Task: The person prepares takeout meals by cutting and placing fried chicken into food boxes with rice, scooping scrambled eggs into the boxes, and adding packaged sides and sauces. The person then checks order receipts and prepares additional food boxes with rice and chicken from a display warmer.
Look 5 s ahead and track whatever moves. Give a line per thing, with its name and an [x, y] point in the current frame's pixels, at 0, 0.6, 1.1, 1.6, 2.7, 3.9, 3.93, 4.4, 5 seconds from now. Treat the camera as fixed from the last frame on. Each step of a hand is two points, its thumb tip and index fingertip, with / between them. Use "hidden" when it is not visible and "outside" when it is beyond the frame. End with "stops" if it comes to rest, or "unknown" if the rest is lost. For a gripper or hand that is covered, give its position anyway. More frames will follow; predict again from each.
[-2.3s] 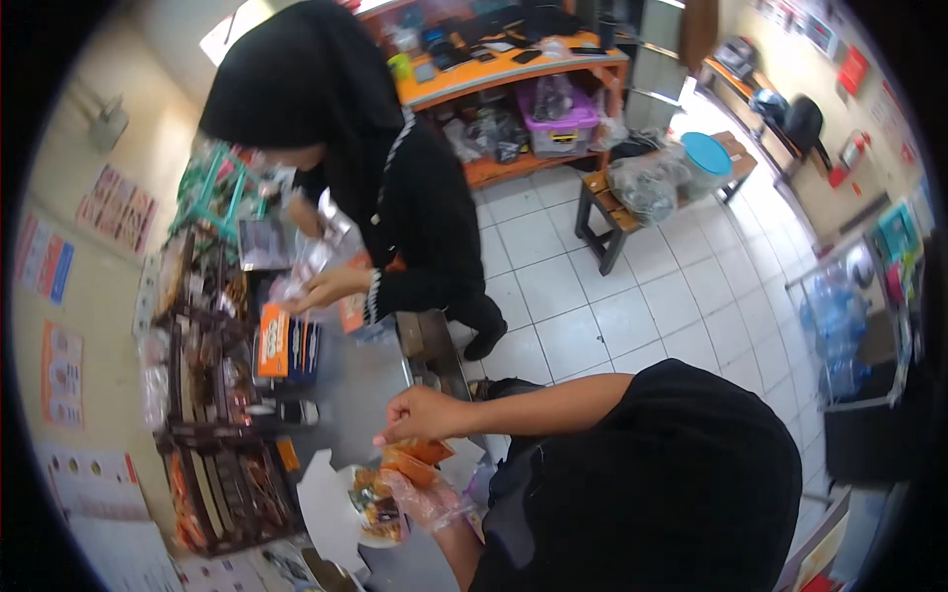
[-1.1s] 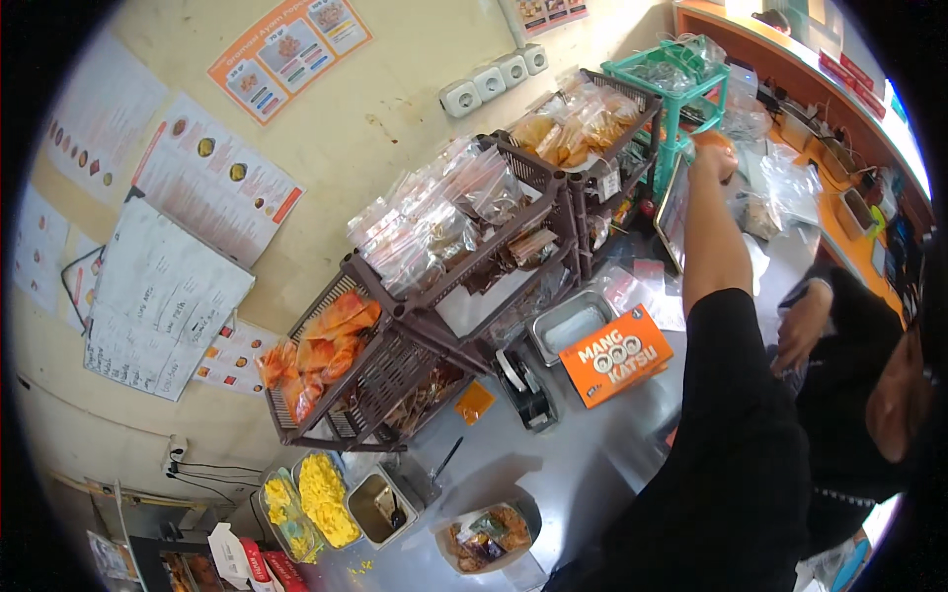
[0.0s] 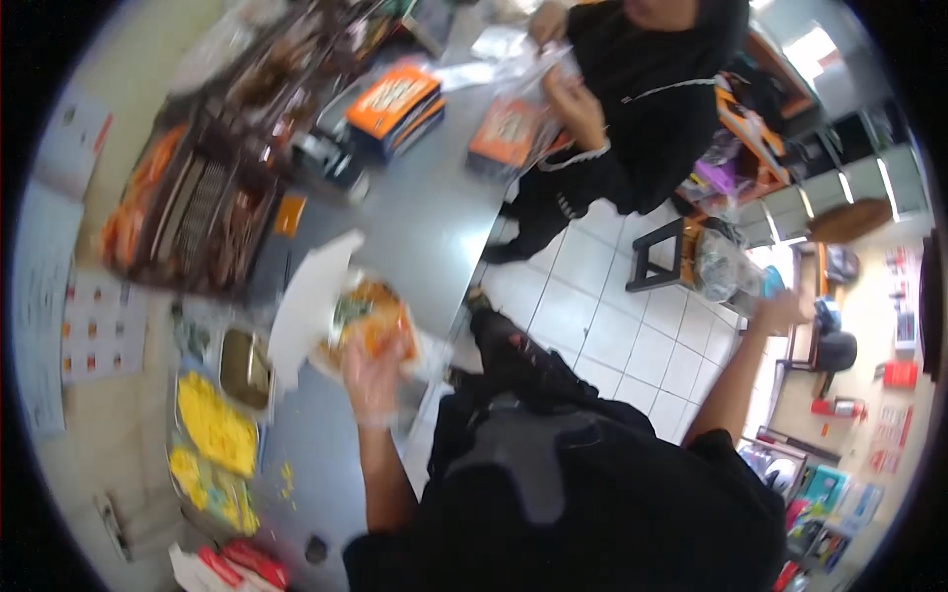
orange sauce packets: [384, 329] [373, 307] stops
left hand: [402, 338]/[385, 318] [357, 309]/[332, 302] [350, 373]/[346, 367] [332, 434]/[332, 425] [467, 495]/[477, 492] [413, 360]/[404, 375] [413, 361]/[404, 374] [396, 368]/[394, 381] [529, 469]/[539, 468]
right hand: [787, 303]/[792, 308] [819, 464]/[821, 465] [554, 346]/[555, 340] [529, 350]/[534, 351] [474, 344]/[472, 337] [436, 309]/[436, 304] [433, 319]/[433, 314] [453, 276]/[454, 270] [422, 405]/[407, 401]

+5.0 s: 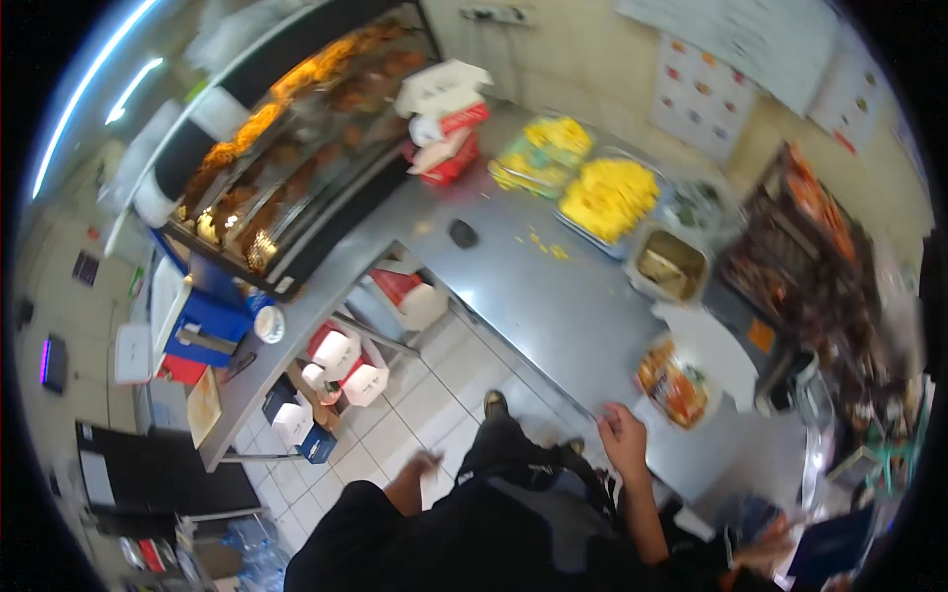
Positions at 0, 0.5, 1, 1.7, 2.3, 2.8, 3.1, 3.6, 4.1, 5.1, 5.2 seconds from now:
left hand: [442, 453]/[435, 460] [392, 379]/[400, 387] [405, 435]/[404, 436] [393, 446]/[404, 454] [353, 446]/[359, 447] [363, 445]/[366, 445] [375, 473]/[386, 481] [435, 522]/[445, 523] [436, 514]/[445, 512] [330, 352]/[337, 349] [330, 350]/[337, 348]
right hand: [602, 418]/[608, 405] [476, 340]/[477, 329] [381, 343]/[379, 338] [438, 380]/[443, 379] [438, 424]/[441, 426] [440, 427]/[444, 425] [421, 392]/[422, 386] [451, 377]/[453, 373] [349, 361]/[338, 354] [335, 344]/[326, 339] [336, 343]/[326, 338]

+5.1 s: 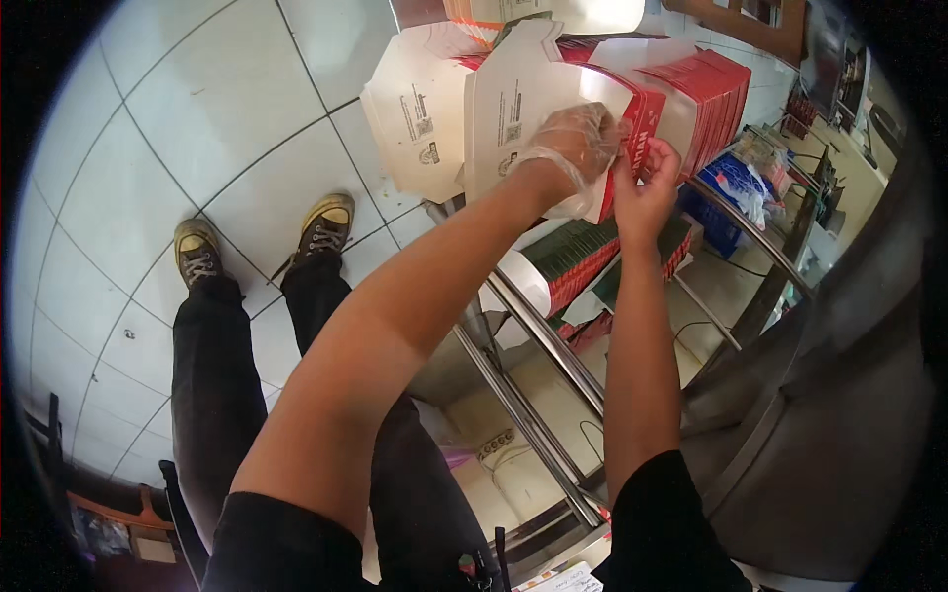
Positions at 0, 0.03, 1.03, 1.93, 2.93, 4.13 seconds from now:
red and white empty takeout box: [570, 121] [572, 122] [459, 556] outside [610, 561] [707, 519]
left hand: [625, 127]/[604, 133] [625, 131]/[604, 132] [444, 523]/[429, 506] outside [595, 532]/[602, 455] [754, 573]/[761, 545]
right hand: [620, 146]/[652, 136] [619, 146]/[651, 137] [504, 542]/[582, 461] outside/[596, 589] [449, 467]/[451, 446] [526, 457]/[526, 440]

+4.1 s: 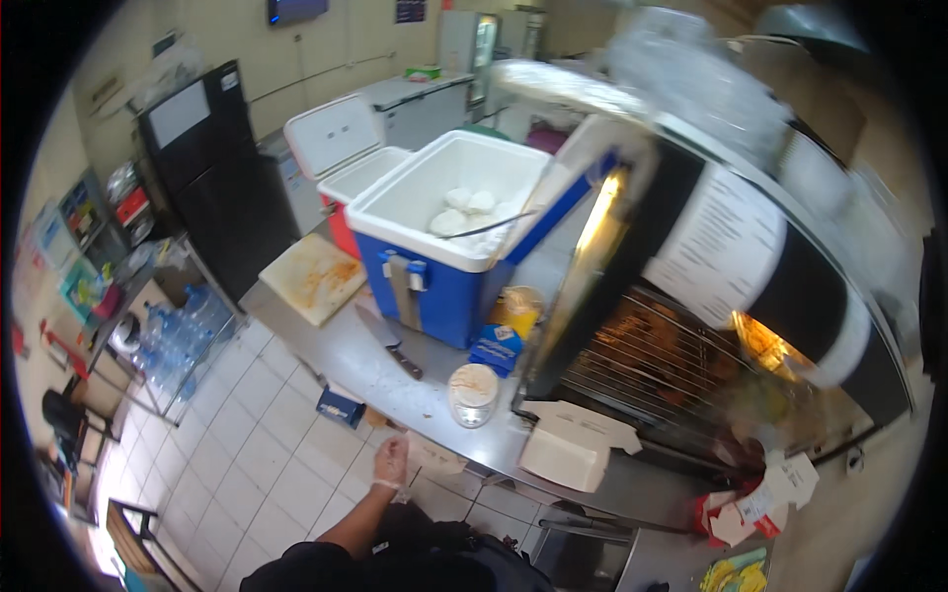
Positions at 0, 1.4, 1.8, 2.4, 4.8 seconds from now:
left hand: [406, 439]/[404, 437] [344, 161]/[355, 165] [218, 454]/[223, 451] [223, 303]/[232, 312] [430, 153]/[431, 156]
right hand: [549, 534]/[555, 530] [434, 490]/[446, 487] [368, 468]/[374, 466] [248, 306]/[251, 302] [420, 188]/[420, 198]

